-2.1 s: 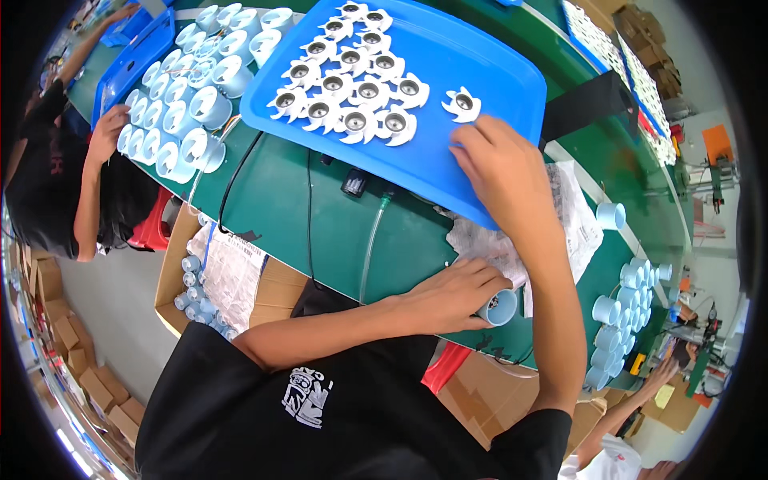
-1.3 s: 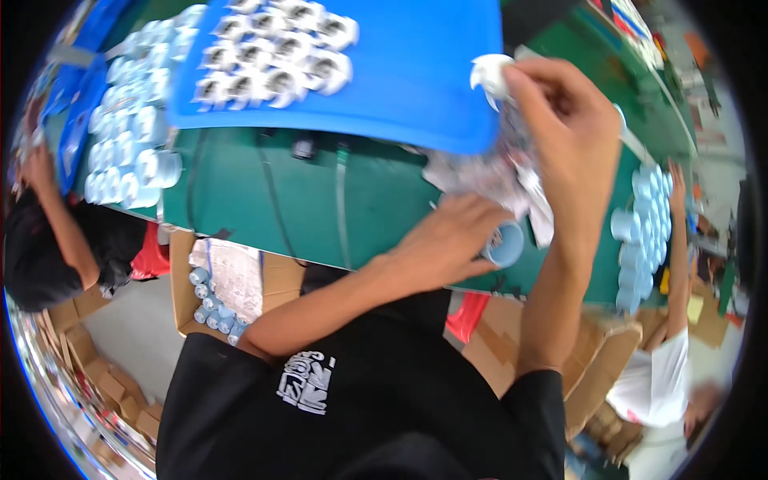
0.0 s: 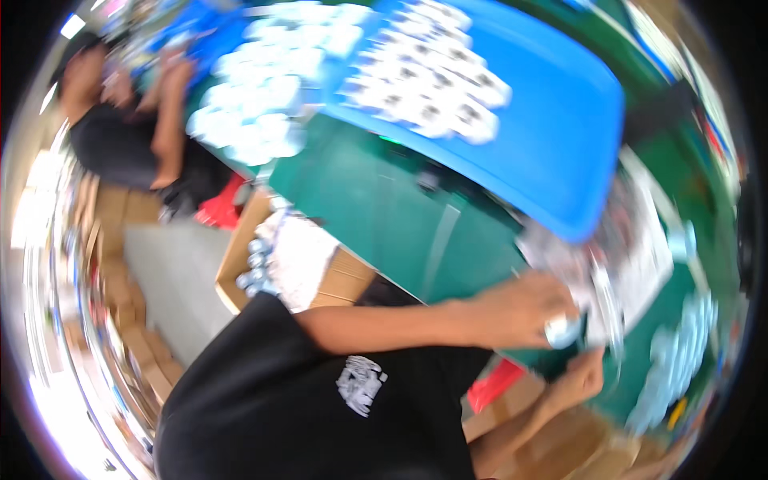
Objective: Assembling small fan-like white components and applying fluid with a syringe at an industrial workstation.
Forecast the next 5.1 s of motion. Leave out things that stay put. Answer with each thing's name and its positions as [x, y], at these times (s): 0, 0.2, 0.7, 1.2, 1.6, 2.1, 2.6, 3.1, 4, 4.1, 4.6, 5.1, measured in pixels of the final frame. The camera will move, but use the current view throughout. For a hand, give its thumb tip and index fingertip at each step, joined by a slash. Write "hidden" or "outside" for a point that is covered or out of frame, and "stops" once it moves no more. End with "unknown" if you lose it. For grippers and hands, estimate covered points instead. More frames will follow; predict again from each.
white fan impeller: [558, 328] [556, 325] [192, 58] hidden hidden hidden hidden hidden hidden hidden hidden hidden
light blue fan housing: [563, 329] [558, 318] [196, 62] [208, 84] hidden hidden hidden hidden hidden hidden hidden hidden
light blue fan housing: [664, 346] [664, 346] [664, 346] [664, 346] [664, 346] [664, 346] [653, 325] [620, 307] [547, 318] stops
clear dispensing syringe with hose: [607, 306] [607, 306] [607, 306] [607, 306] [607, 306] [607, 306] [607, 306] [607, 306] [626, 361] [610, 380] [591, 380] [591, 380]
left hand: [550, 342]/[566, 317] [542, 342]/[557, 321] [215, 57]/[183, 53] [210, 70]/[205, 85] [204, 74]/[195, 72] [208, 65]/[206, 48] [458, 263]/[485, 232] [607, 327]/[615, 291] [527, 327]/[563, 290] [530, 334]/[564, 294] [528, 328]/[563, 299] unknown
right hand: [601, 349]/[572, 370] [592, 330]/[569, 348] [584, 329]/[566, 339] [582, 322]/[563, 339] [578, 327]/[560, 341] [620, 351]/[608, 358] [630, 331]/[636, 334] [588, 331]/[583, 309] [636, 391]/[648, 353] [623, 398]/[629, 359] [593, 379]/[598, 354] [595, 379]/[598, 353]

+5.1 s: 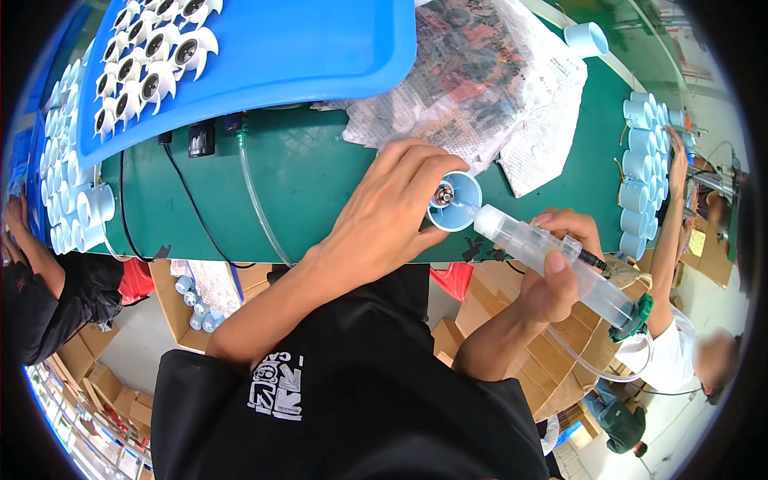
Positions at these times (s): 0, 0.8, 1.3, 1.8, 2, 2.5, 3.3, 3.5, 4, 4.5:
white fan impeller: [191, 52] [191, 52] [191, 52] [191, 52] [191, 52] [192, 50] [193, 47] [198, 42] [465, 209] [450, 201]
light blue fan housing: [454, 201] [454, 201] [450, 201] [418, 192] [426, 191] [430, 188] [465, 198] [463, 201] [460, 213] [441, 204]
clear dispensing syringe with hose: [552, 262] [555, 261] [552, 258] [545, 172] [536, 152] [521, 132] stops
right hand: [558, 260]/[548, 216] [559, 258]/[551, 216] [558, 257]/[548, 213] [557, 178]/[531, 174] [557, 172]/[514, 159] [538, 155]/[494, 167] [256, 59]/[227, 60] [251, 62]/[231, 58] [497, 207]/[498, 208] [466, 201]/[468, 202]

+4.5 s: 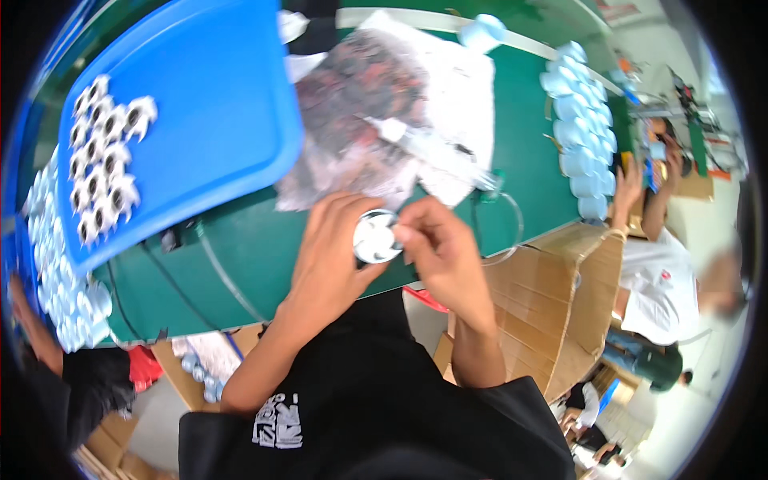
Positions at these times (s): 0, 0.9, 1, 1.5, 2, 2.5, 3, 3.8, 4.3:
white fan impeller: [377, 236] [370, 235] [378, 241] [175, 273] hidden hidden hidden hidden hidden
light blue fan housing: [377, 239] [384, 229] [397, 231] [192, 256] hidden hidden hidden hidden hidden
light blue fan housing: [576, 162] [576, 162] [576, 162] [576, 162] [576, 162] [576, 162] [564, 159] [465, 176] [423, 296]
clear dispensing syringe with hose: [434, 152] [434, 152] [434, 152] [434, 152] [434, 152] [434, 152] [434, 152] [434, 152] [475, 196]
left hand: [378, 256]/[377, 202] [383, 250]/[374, 194] [391, 247]/[393, 202] [249, 276]/[146, 220] [41, 219]/[30, 230] [20, 220]/[20, 215] [212, 305]/[211, 287] [468, 210]/[451, 157] [423, 311]/[437, 252]
right hand: [396, 230]/[399, 230] [450, 206]/[450, 243] [475, 206]/[459, 234] [471, 179]/[461, 215] [473, 191]/[460, 226] [510, 130]/[507, 129] [560, 159]/[563, 165] [466, 214]/[451, 188] [508, 201]/[479, 165]

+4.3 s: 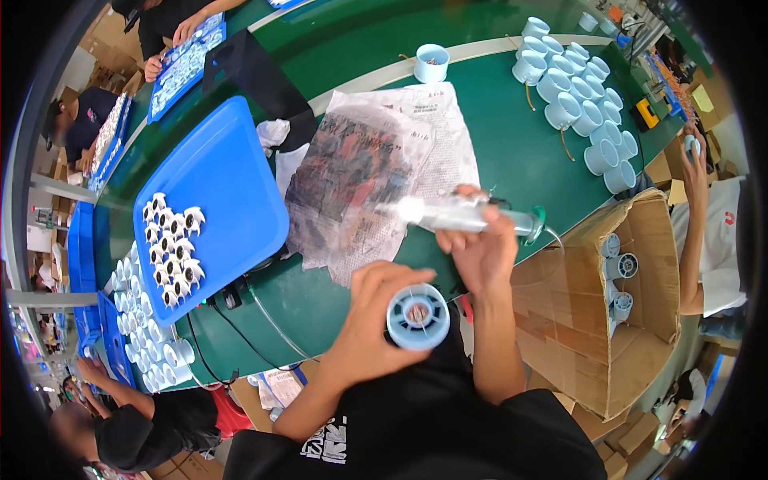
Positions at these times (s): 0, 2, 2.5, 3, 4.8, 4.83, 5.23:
white fan impeller: [192, 220] [192, 220] [192, 220] [192, 220] [359, 232] [385, 239] [396, 271]
light blue fan housing: [418, 317] hidden [376, 272] [380, 276] [369, 275] [373, 274] [378, 276]
clear dispensing syringe with hose: [466, 216] [467, 275] [504, 218] [431, 189] [422, 190] stops
right hand: [487, 210]/[457, 186] [463, 283]/[457, 247] [531, 213]/[508, 197] [480, 167]/[444, 199] [361, 211]/[370, 209] [404, 228]/[411, 228] [417, 261]/[424, 238]

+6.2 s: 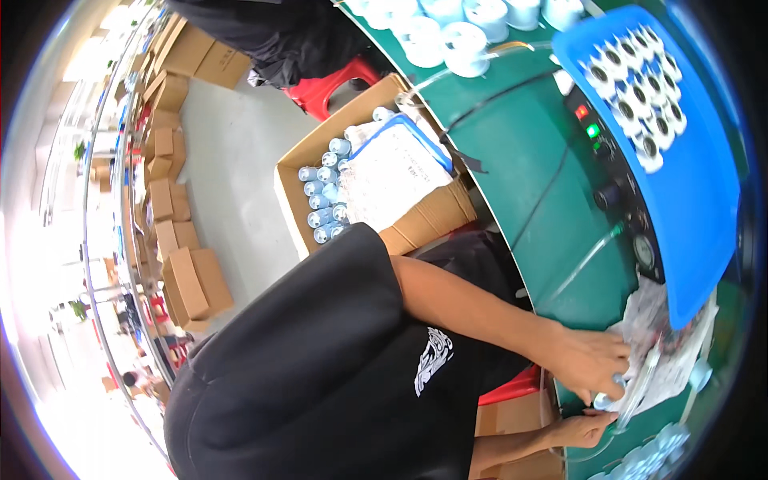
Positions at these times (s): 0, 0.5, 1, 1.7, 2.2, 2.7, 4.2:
white fan impeller: [510, 289] [401, 199] [318, 192] hidden hidden hidden hidden
light blue fan housing: [610, 392] [407, 202] [321, 195] hidden hidden hidden hidden
light blue fan housing: hidden hidden hidden hidden [637, 467] [649, 444] [635, 393]
clear dispensing syringe with hose: [640, 384] [640, 384] [640, 384] [640, 384] [640, 384] [640, 384] [614, 446]
left hand: [580, 405]/[607, 395] [419, 227]/[408, 182] [331, 199]/[315, 188] [345, 238]/[351, 232] [384, 193]/[370, 202] [578, 420]/[619, 416] [582, 374]/[626, 356]
right hand: [616, 416]/[589, 414] [627, 413]/[596, 420] [632, 408]/[605, 405] [606, 415]/[592, 409] [629, 464]/[629, 469] [644, 440]/[634, 442] [612, 467]/[627, 434]

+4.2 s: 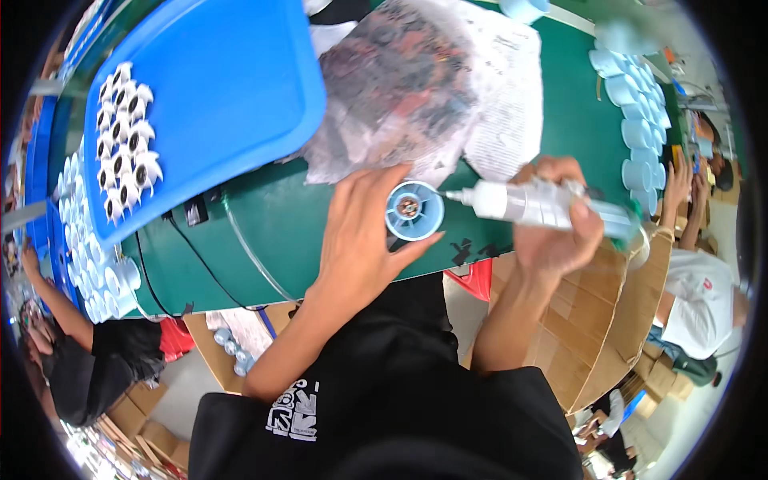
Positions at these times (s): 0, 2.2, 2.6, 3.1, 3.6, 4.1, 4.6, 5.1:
white fan impeller: [144, 173] [144, 173] [144, 173] [144, 173] [147, 174] [225, 126] [417, 209] [412, 205]
light blue fan housing: [414, 211] [422, 210] [434, 203] [435, 199] [438, 197] [423, 200] [422, 210] [412, 207]
clear dispensing syringe with hose: [546, 208] [522, 254] [565, 187] [499, 141] stops
left hand: [422, 231]/[407, 172] [420, 230]/[414, 175] [434, 227]/[417, 172] [442, 229]/[419, 168] [442, 225]/[421, 168] [424, 224]/[403, 167] stops
right hand: [586, 212]/[545, 169] [521, 254]/[510, 208] [583, 179]/[565, 178] [557, 137]/[508, 153] [175, 169]/[163, 174] [256, 111]/[263, 97] [440, 193]/[448, 198] [430, 196]/[439, 196]

